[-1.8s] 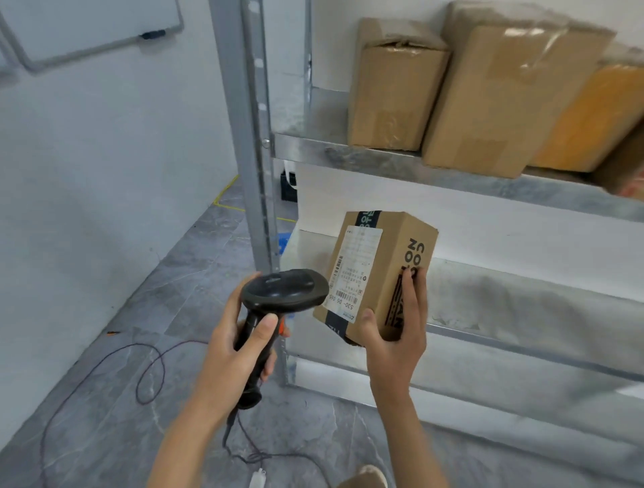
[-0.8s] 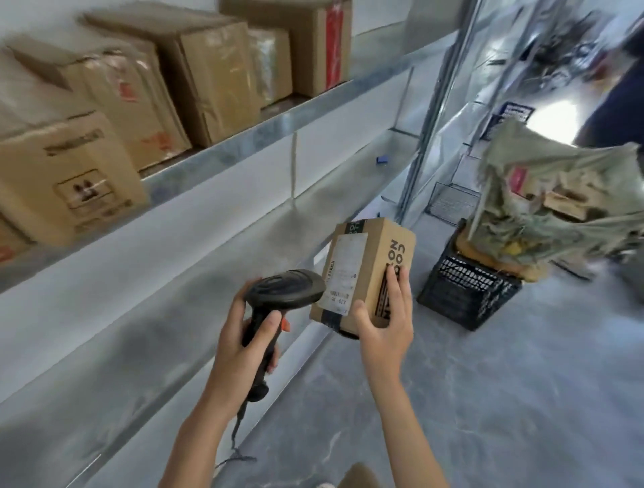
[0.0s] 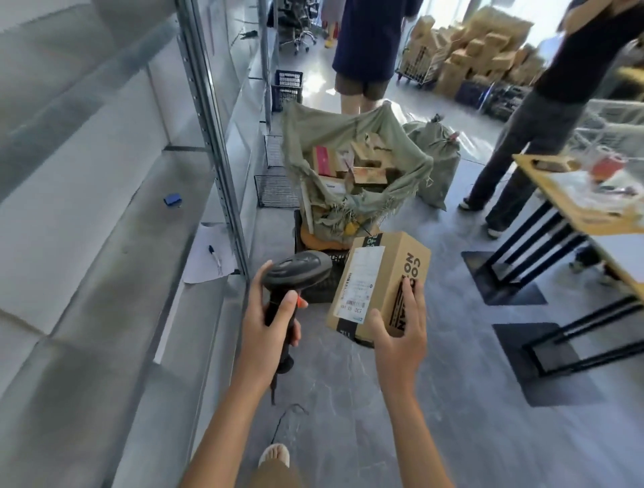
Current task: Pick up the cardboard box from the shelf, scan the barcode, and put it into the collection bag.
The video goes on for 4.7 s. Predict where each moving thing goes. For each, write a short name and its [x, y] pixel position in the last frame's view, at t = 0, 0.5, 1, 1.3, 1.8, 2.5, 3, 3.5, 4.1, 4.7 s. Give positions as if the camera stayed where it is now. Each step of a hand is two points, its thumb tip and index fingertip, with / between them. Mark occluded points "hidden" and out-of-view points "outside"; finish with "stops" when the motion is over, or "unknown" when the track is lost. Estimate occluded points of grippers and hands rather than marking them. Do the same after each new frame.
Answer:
black corded barcode scanner: [288, 283] [309, 209] [323, 155] [329, 131] [317, 103] [312, 113] [311, 113] [316, 119] [330, 197] hidden
COOLMAN NOTE cardboard box with black tape: [379, 286] [378, 224] [389, 160] [377, 138] [348, 93] [340, 118] [343, 122] [363, 102] hidden hidden
left hand: [294, 293]/[278, 265] [315, 212]/[300, 196] [330, 159]/[314, 147] [335, 134]/[319, 124] [322, 101]/[310, 99] [317, 111]/[309, 112] [316, 111]/[307, 114] [324, 120]/[306, 114] [344, 194]/[304, 193] unknown
right hand: [374, 312]/[407, 278] [372, 243]/[398, 219] [387, 180]/[402, 157] [376, 157]/[390, 136] [349, 109]/[349, 94] [349, 129]/[338, 121] [347, 132]/[346, 118] [336, 119]/[328, 102] [300, 195]/[265, 167] outside

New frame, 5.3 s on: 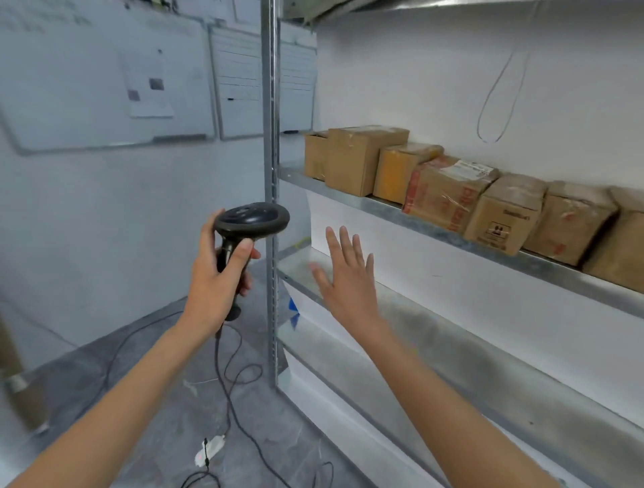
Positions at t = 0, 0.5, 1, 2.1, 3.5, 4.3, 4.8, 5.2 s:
black corded barcode scanner: [241, 230] [252, 145] [268, 121] [261, 139] [245, 137] [241, 168] [217, 217] [223, 231]
small cardboard box with scribbled 7786 label: [315, 155] [315, 155] [315, 155] [296, 136] [286, 150] [270, 176] [287, 237] [292, 247]
left hand: [247, 237]/[227, 211] [257, 149]/[239, 135] [270, 122]/[263, 112] [260, 138]/[260, 136] [241, 135]/[244, 134] [238, 169]/[241, 166] [214, 222]/[220, 205] [218, 235]/[227, 221]
right hand: [314, 260]/[331, 226] [286, 158]/[301, 133] [297, 131]/[317, 109] [281, 149]/[297, 136] [277, 163]/[307, 150] [261, 192]/[290, 176] [266, 246]/[295, 237] [268, 254]/[298, 244]

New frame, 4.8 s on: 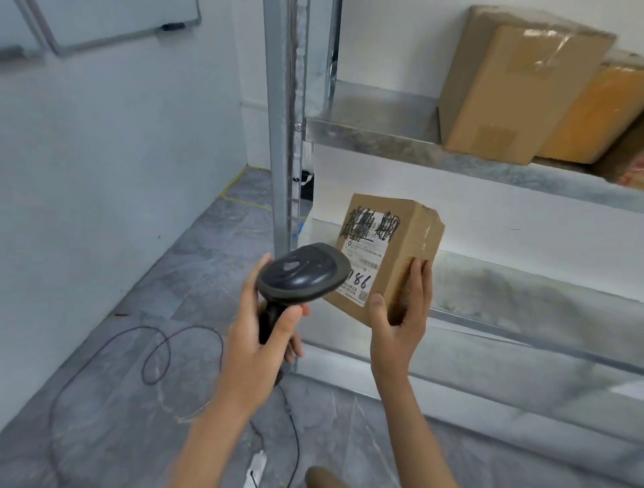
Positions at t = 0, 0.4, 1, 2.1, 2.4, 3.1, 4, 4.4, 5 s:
black corded barcode scanner: [290, 288] [307, 309] [318, 328] outside outside outside outside outside outside
small cardboard box with scribbled 7786 label: [385, 258] [398, 272] [412, 299] outside outside outside outside outside outside
left hand: [297, 307]/[272, 253] [314, 330]/[290, 277] [326, 348]/[303, 297] outside outside outside outside outside outside
right hand: [379, 296]/[417, 259] [388, 309]/[425, 272] [405, 335]/[442, 302] outside outside outside outside outside outside

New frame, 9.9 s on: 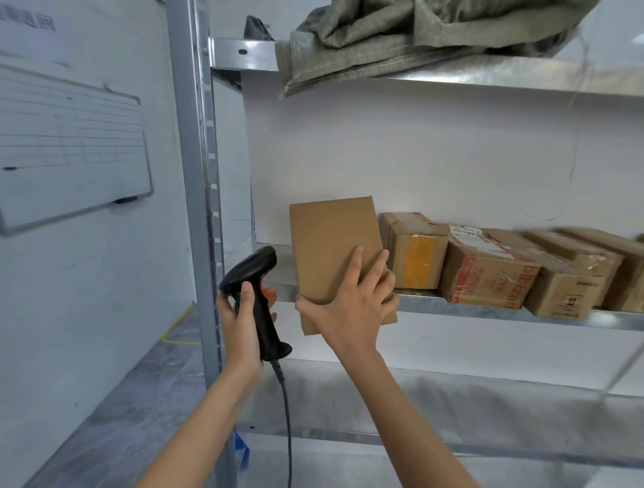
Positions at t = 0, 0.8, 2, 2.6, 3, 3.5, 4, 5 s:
black corded barcode scanner: [251, 282] [273, 280] [242, 479] [236, 483] [232, 482] outside outside outside
large cardboard box with white and blue label: [340, 262] [343, 271] [345, 428] [339, 432] [334, 433] [345, 432] [411, 463] outside
left hand: [249, 281]/[246, 274] [271, 282]/[266, 273] outside/[237, 447] outside/[233, 450] outside/[229, 453] outside/[242, 458] outside/[312, 461] outside
right hand: [296, 297]/[358, 256] [330, 284]/[354, 250] [341, 462]/[383, 416] [335, 463]/[375, 418] [331, 464]/[369, 418] [343, 464]/[379, 417] outside/[456, 456] outside

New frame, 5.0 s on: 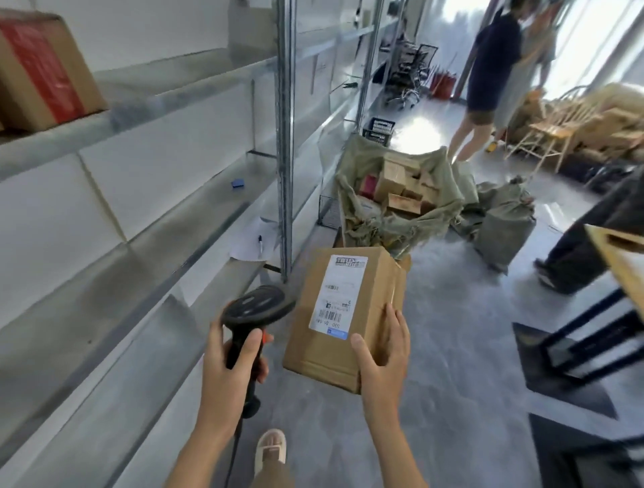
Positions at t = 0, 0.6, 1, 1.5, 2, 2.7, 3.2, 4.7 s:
black corded barcode scanner: [249, 320] [296, 172] [311, 152] [323, 136] [316, 143] [295, 150] [261, 162] hidden
large cardboard box with white and blue label: [345, 316] [355, 200] [360, 175] [372, 144] [370, 154] [367, 160] [367, 160] hidden
left hand: [261, 329]/[248, 307] [301, 176]/[292, 161] [315, 155]/[309, 145] [326, 142]/[319, 130] [318, 151]/[316, 137] [301, 155]/[292, 144] [274, 163]/[254, 157] unknown
right hand: [353, 337]/[387, 302] [356, 203]/[384, 190] [361, 175]/[382, 166] [367, 140]/[383, 136] [360, 148]/[375, 144] [347, 141]/[360, 132] [304, 146]/[307, 130] unknown

